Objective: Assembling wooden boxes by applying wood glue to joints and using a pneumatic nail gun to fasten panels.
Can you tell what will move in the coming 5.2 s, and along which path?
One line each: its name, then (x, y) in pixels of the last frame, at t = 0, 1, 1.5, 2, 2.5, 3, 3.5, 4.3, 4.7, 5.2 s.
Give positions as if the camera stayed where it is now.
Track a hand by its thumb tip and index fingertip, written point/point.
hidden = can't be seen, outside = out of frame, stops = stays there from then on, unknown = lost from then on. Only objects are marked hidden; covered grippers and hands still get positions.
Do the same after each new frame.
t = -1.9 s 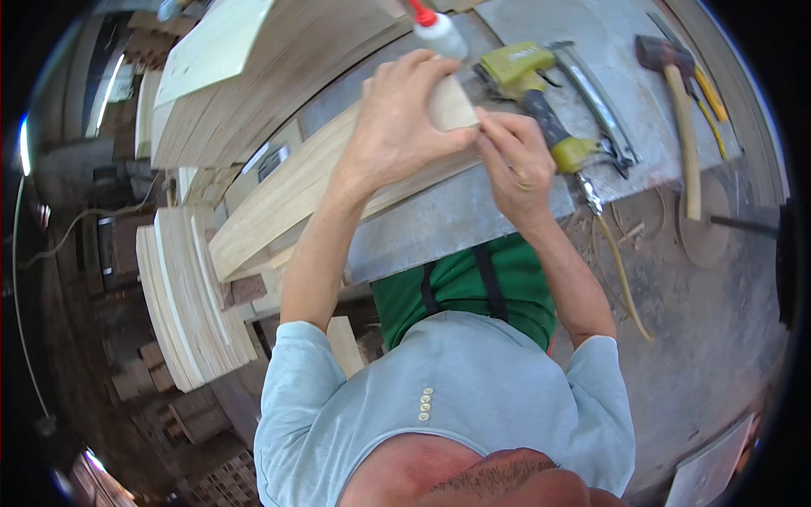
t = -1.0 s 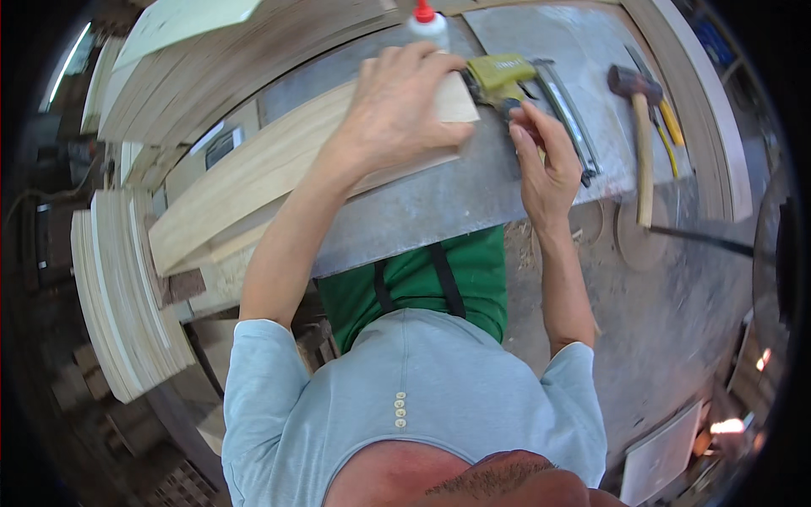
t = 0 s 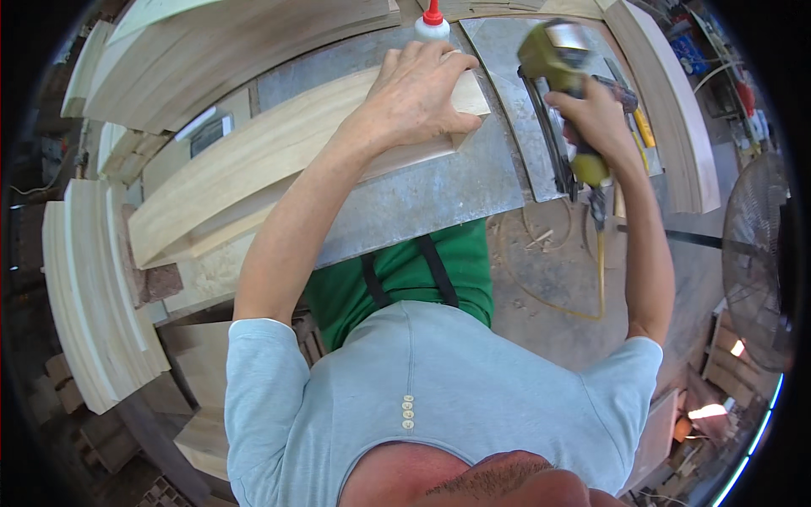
long wooden box frame: (285, 150) (294, 154) (294, 152) (346, 124) (363, 111) (357, 114) (338, 138) (334, 147) (330, 148) (326, 154)
green pneumatic nail gun: (566, 95) (582, 107) (582, 107) (589, 108) (579, 106) (581, 98) (569, 46) (549, 32) (551, 46) (604, 78)
left hand: (469, 119)/(468, 62) (472, 119)/(471, 63) (474, 119)/(467, 65) (440, 60)/(420, 72) (441, 62)/(435, 70) (440, 63)/(437, 70) (442, 67)/(439, 76) (448, 69)/(432, 67) (449, 70)/(431, 67) (452, 68)/(429, 61)
right hand: (548, 94)/(561, 97) (584, 116)/(591, 110) (589, 121)/(593, 110) (591, 132)/(593, 134) (581, 130)/(574, 121) (581, 122)/(576, 115) (578, 69)/(573, 65) (557, 39)/(560, 37) (561, 55)/(565, 50) (613, 94)/(613, 91)

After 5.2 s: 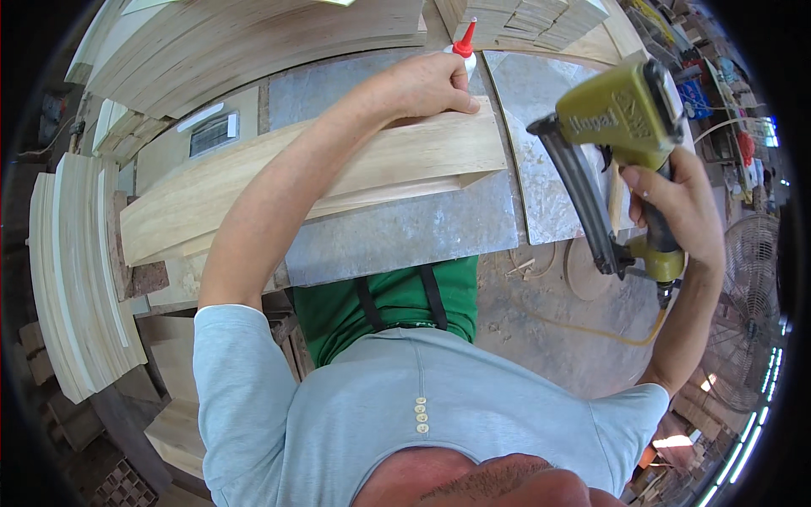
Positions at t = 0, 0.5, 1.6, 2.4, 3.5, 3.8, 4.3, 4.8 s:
long wooden box frame: (336, 175) (236, 223) (220, 252) (222, 249) (221, 250) (230, 243) (227, 251) (228, 253)
green pneumatic nail gun: (623, 152) (624, 193) (120, 261) (122, 274) (128, 272) (127, 276) (120, 290) (118, 289)
left hand: (476, 109)/(454, 96) (186, 243)/(137, 245) (176, 270)/(148, 267) (179, 278)/(151, 243) (181, 280)/(147, 244) (185, 268)/(151, 237) (182, 269)/(148, 245) (191, 278)/(147, 244)
right hand: (630, 172)/(629, 165) (633, 191)/(636, 190) (116, 285)/(126, 256) (120, 298)/(129, 262) (130, 296)/(141, 266) (126, 299)/(139, 268) (122, 314)/(130, 284) (123, 318)/(124, 282)

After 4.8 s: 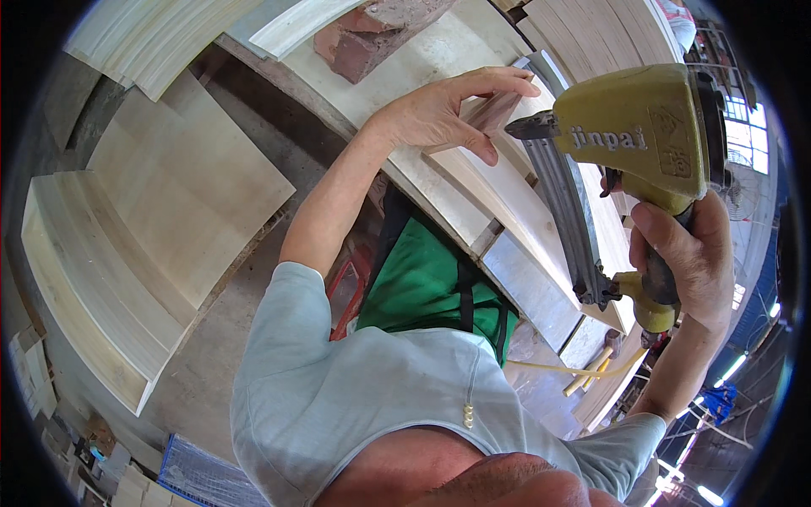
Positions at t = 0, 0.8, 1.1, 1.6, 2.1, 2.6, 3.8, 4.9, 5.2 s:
long wooden box frame: (525, 200) (544, 192) (549, 207) (553, 206) (556, 204) (552, 209) (534, 208) (484, 201) (477, 186)
green pneumatic nail gun: (634, 171) (652, 161) (653, 165) (653, 164) (657, 154) (646, 120) (643, 136) (628, 373) (603, 334)
left hand: (492, 167)/(535, 97) (526, 84)/(541, 82) (535, 88)/(540, 99) (517, 165)/(529, 81) (532, 176)/(534, 120) (532, 175)/(531, 122) (525, 168)/(498, 77) (440, 106)/(430, 74) (430, 110)/(416, 95)
right hand: (640, 216)/(639, 188) (660, 184)/(649, 168) (664, 185)/(652, 165) (662, 186)/(652, 170) (668, 169)/(654, 152) (660, 144)/(646, 127) (654, 170)/(641, 156) (626, 374)/(626, 372) (592, 335)/(608, 335)

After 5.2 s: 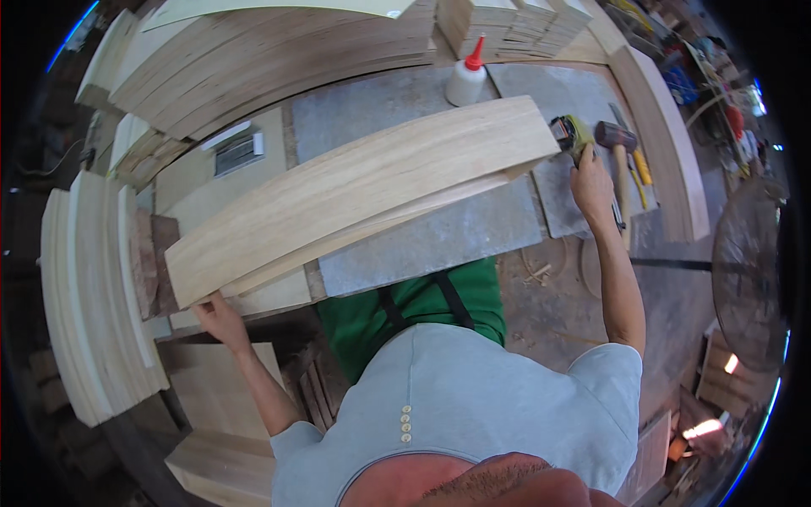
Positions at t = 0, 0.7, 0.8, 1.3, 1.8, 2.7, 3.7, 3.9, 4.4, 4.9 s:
long wooden box frame: (367, 190) (353, 203) (356, 214) (362, 202) (362, 202) (362, 202) (370, 194) (374, 197) stops
green pneumatic nail gun: (583, 155) (563, 167) stops
white glue bottle with red nozzle: (465, 81) (465, 81) (465, 81) (465, 81) (494, 67) (336, 207) (185, 166) (184, 167) (193, 163) (227, 142)
left hand: (209, 286)/(205, 283) (196, 281)/(194, 277) (198, 271)/(195, 270) (209, 269)/(189, 261) (269, 306)/(255, 289) (372, 219)/(335, 176) (214, 296)/(220, 277) stops
right hand: (575, 170)/(589, 147) (543, 170)/(545, 167) (537, 169)/(541, 171) (492, 94)/(493, 67) (497, 80)/(491, 62) (433, 184)/(390, 158) (187, 173)/(191, 136) (186, 176)/(187, 139) (198, 173)/(194, 137) (236, 149)/(235, 109)

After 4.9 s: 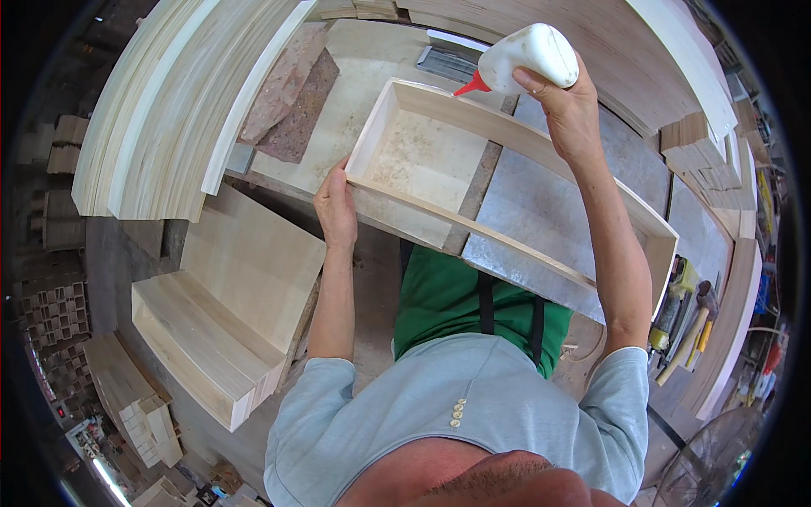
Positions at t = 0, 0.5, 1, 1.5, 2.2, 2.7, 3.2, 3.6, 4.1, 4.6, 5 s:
long wooden box frame: (507, 193) (502, 191) (493, 193) (489, 196) (489, 190) (488, 189) (488, 190) (485, 189) (498, 189) (525, 174) (528, 177)
white glue bottle with red nozzle: (525, 61) (627, 128) (678, 197) (709, 256) (716, 278) (717, 282) (710, 320) (692, 350) (695, 327) (406, 119) (399, 107)
left hand: (335, 171)/(352, 154) (329, 170)/(345, 155) (318, 170)/(337, 154) (310, 168)/(329, 155) (307, 166)/(325, 151) (307, 165)/(326, 150) (307, 164)/(327, 150) (305, 162)/(326, 148) (317, 170)/(331, 158) (377, 187)/(364, 153) (380, 188)/(367, 155)
right hand: (519, 73)/(535, 40) (622, 138)/(638, 111) (674, 206)/(694, 184) (707, 261)/(723, 250) (715, 282)/(726, 275) (714, 287)/(727, 279) (709, 325)/(720, 316) (692, 357)/(707, 344) (701, 338)/(707, 310) (413, 139)/(413, 69) (403, 127)/(408, 66)

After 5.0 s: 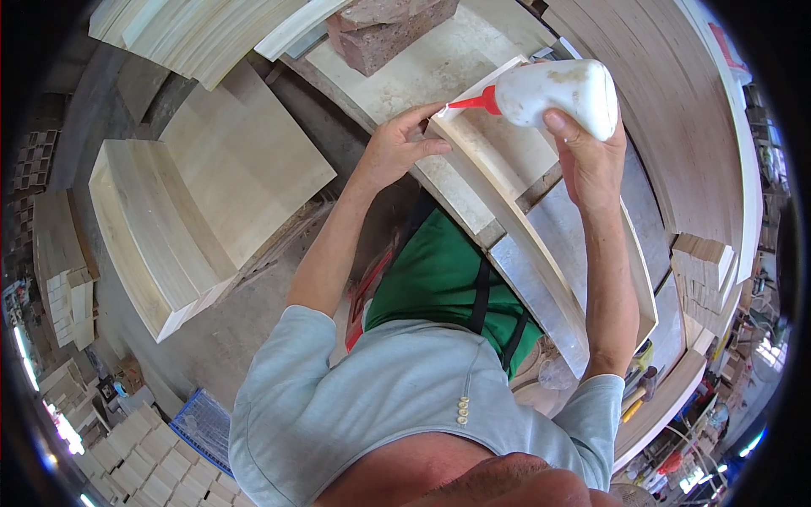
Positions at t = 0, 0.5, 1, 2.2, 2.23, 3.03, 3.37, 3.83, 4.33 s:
long wooden box frame: (547, 200) (553, 206) (549, 204) (552, 206) (552, 205) (557, 213) (552, 217) (543, 222) (536, 224)
white glue bottle with red nozzle: (553, 96) (587, 73) (580, 116) (609, 254) (611, 261) (627, 360) (628, 391) (625, 417) (626, 418)
left hand: (450, 147)/(448, 108) (448, 147)/(448, 107) (448, 144)/(448, 106) (444, 143)/(444, 102) (443, 142)/(444, 102) (426, 130)/(427, 102) (419, 124)/(420, 97) (406, 115)/(406, 91) (398, 112)/(399, 87)
right hand: (545, 116)/(572, 67) (586, 82)/(606, 56) (584, 125)/(603, 90) (588, 268)/(636, 219) (589, 274)/(638, 226) (613, 369)/(653, 344) (617, 402)/(650, 380) (616, 423)/(646, 411) (625, 422)/(639, 420)

